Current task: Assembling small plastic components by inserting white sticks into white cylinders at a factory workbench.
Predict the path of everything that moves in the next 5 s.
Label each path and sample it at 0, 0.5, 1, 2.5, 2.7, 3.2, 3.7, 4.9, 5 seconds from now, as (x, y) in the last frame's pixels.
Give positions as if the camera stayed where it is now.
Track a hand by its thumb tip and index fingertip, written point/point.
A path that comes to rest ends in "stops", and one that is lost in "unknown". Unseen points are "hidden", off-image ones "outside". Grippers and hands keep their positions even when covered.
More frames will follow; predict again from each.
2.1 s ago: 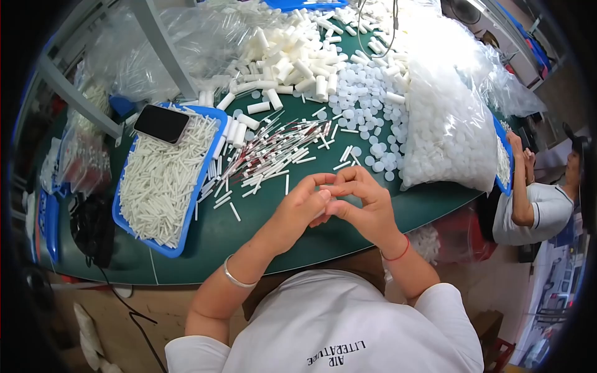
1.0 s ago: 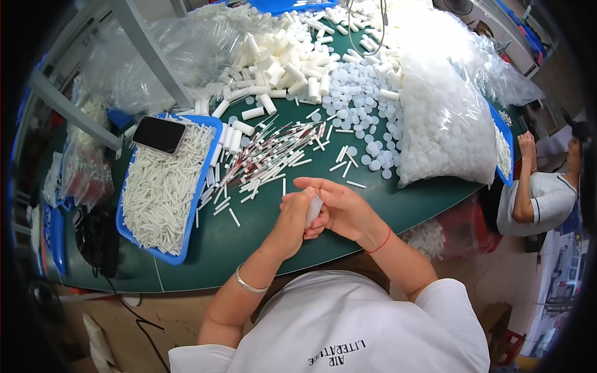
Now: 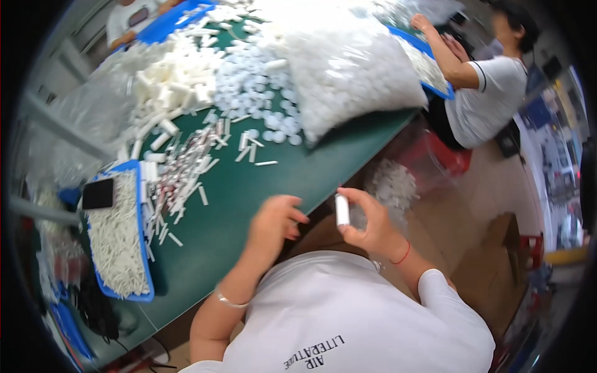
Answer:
thin rod with red wires: hidden hidden hidden (222, 167) (230, 172) (250, 161) (283, 127) (262, 152) (263, 153)
thin white stick: hidden hidden hidden (222, 179) (227, 177) (246, 165) hidden hidden hidden
translucent round cap: hidden hidden hidden hidden hidden hidden (259, 133) (244, 156) (246, 157)
left hand: (282, 194)/(297, 203) (210, 192)/(209, 187) (212, 193)/(211, 190) (222, 183)/(225, 179) (228, 185)/(227, 181) (248, 167)/(251, 169) (260, 136)/(257, 128) (245, 162)/(242, 150) (247, 164)/(244, 151)
right hand: (343, 226)/(343, 191) (372, 233)/(376, 219) (198, 139)/(198, 137) (228, 157)/(223, 155) (233, 173)/(228, 167) (254, 161)/(252, 157) (285, 130)/(282, 128) (274, 152)/(268, 145) (275, 153)/(268, 146)

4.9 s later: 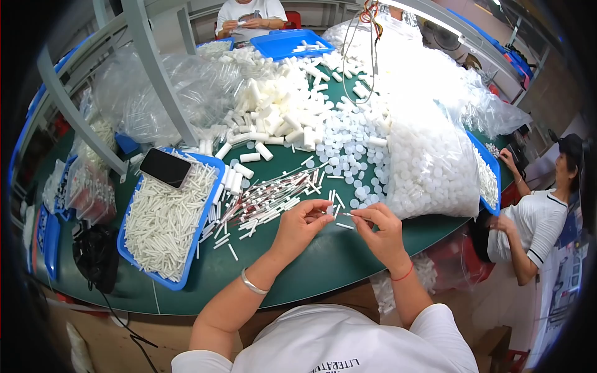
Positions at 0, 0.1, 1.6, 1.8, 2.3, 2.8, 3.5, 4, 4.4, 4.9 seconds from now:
white cylinder: (263, 151) (263, 151) (272, 151) (290, 172) (300, 214) (297, 219) (304, 195) (311, 187) (311, 223) (316, 231)
thin rod with red wires: (348, 214) (348, 216) (353, 177) (336, 182) (310, 205) hidden hidden hidden hidden hidden
translucent round cap: (329, 211) (330, 212) (339, 182) (331, 188) hidden hidden hidden hidden hidden hidden
clear plastic tube: hidden hidden hidden hidden hidden hidden hidden (287, 194) (300, 223) (315, 231)
left hand: (329, 216)/(328, 204) (330, 218)/(329, 206) (269, 157)/(271, 151) (287, 177)/(289, 175) (309, 218)/(312, 213) (298, 220)/(295, 205) (237, 143)/(237, 137) (287, 205)/(291, 185) (304, 222)/(303, 215) (313, 221)/(318, 234)
right hand: (357, 219)/(356, 212) (357, 219)/(356, 212) (340, 179)/(340, 182) (335, 183)/(334, 183) (314, 210)/(315, 202) (315, 222)/(306, 210) (308, 203)/(307, 190) (315, 193)/(313, 179) (318, 228)/(311, 214) (318, 235)/(312, 218)

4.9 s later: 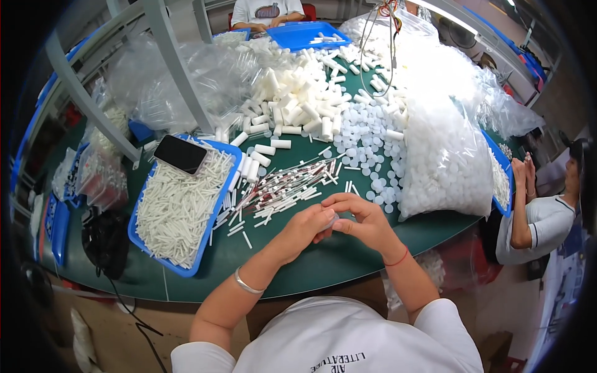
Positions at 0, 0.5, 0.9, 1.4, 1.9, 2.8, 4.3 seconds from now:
white cylinder: (333, 220) (329, 227) (328, 234) (340, 243) (407, 281) hidden hidden
clear plastic tube: (331, 221) (329, 227) (328, 234) (340, 243) (407, 281) hidden hidden
left hand: (329, 211)/(333, 224) (326, 216)/(329, 237) (328, 214)/(334, 237) (337, 216)/(348, 238) (346, 237)/(346, 225) (317, 212)/(319, 207) (324, 203)/(328, 201)
right hand: (334, 225)/(329, 208) (328, 233)/(311, 216) (337, 220)/(315, 209) (342, 263)/(349, 221) (399, 293)/(412, 270) (312, 167)/(312, 164) (349, 188)/(347, 185)

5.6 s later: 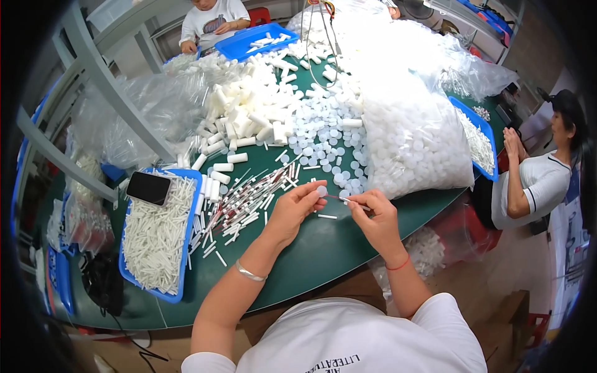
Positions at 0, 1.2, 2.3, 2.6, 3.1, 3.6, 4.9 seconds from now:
white cylinder: (237, 158) (237, 158) (269, 200) (273, 210) (271, 216) (275, 194) (290, 213)
thin rod with red wires: (342, 200) (312, 198) (299, 205) (286, 200) hidden hidden hidden
translucent round cap: (321, 191) (307, 198) hidden hidden hidden hidden hidden
left hand: (319, 192)/(323, 183) (304, 204)/(301, 195) (273, 204)/(273, 194) (277, 210)/(282, 199) (272, 213)/(268, 204) (236, 142)/(223, 137) (278, 219)/(281, 212)
right hand: (354, 203)/(353, 199) (314, 197)/(316, 199) (297, 199)/(299, 191) (288, 208)/(287, 201) (294, 207)/(283, 198) (284, 202)/(281, 188) (302, 219)/(294, 205)

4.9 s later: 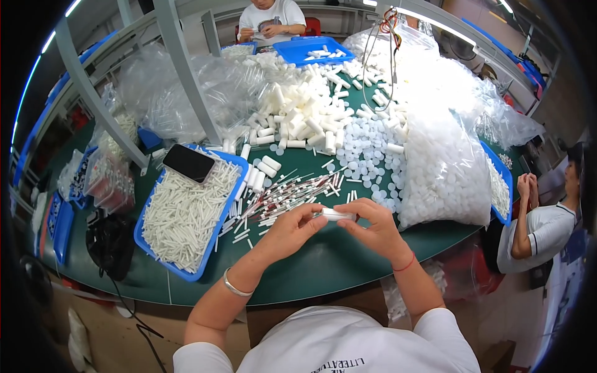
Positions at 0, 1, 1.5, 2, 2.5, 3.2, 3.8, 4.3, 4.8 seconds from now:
white cylinder: (338, 215) (330, 222) (315, 236) (324, 243) (349, 263) hidden hidden hidden hidden
clear plastic tube: (321, 214) (330, 224) (317, 237) (325, 242) (346, 260) hidden hidden hidden hidden
left hand: (323, 219)/(323, 214) (326, 213)/(329, 233) (317, 218)/(323, 240) (325, 221)/(328, 248) (341, 233)/(352, 259) (304, 234)/(303, 229) (319, 236)/(320, 230) (318, 231)/(320, 225) (315, 222)/(317, 217)
right hand: (344, 224)/(341, 209) (328, 226)/(318, 216) (327, 224)/(305, 220) (333, 227)/(310, 224) (348, 278)/(355, 239) (395, 323)/(406, 314) (309, 199)/(305, 190) (295, 174)/(297, 173) (336, 189)/(327, 191)

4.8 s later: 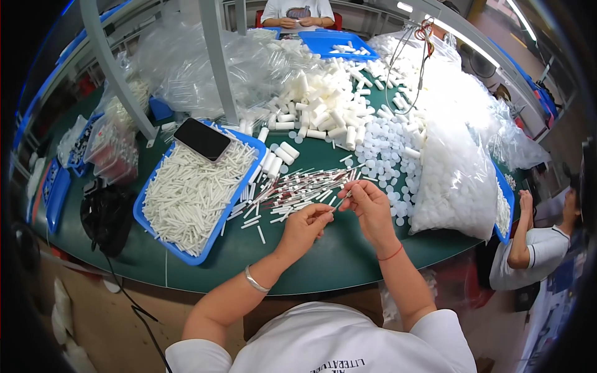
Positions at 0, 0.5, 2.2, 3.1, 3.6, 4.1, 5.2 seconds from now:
white cylinder: (289, 149) (289, 149) (289, 149) (289, 149) (289, 149) (302, 148) (337, 204)
thin rod with red wires: (346, 195) (339, 213) (363, 193) (354, 203) (368, 202) (390, 193) hidden
translucent round cap: hidden hidden (347, 185) (348, 203) (364, 198) (376, 197) hidden
left hand: (330, 216)/(331, 211) (332, 218)/(332, 217) (345, 188)/(347, 178) (347, 201)/(348, 198) (357, 200)/(360, 185) (299, 154)/(298, 147) (340, 199)/(333, 186)
right hand: (356, 185)/(347, 185) (343, 209)/(341, 210) (368, 199)/(370, 192) (358, 206)/(360, 203) (370, 201)/(368, 204) (379, 193)/(377, 194) (340, 210)/(338, 191)

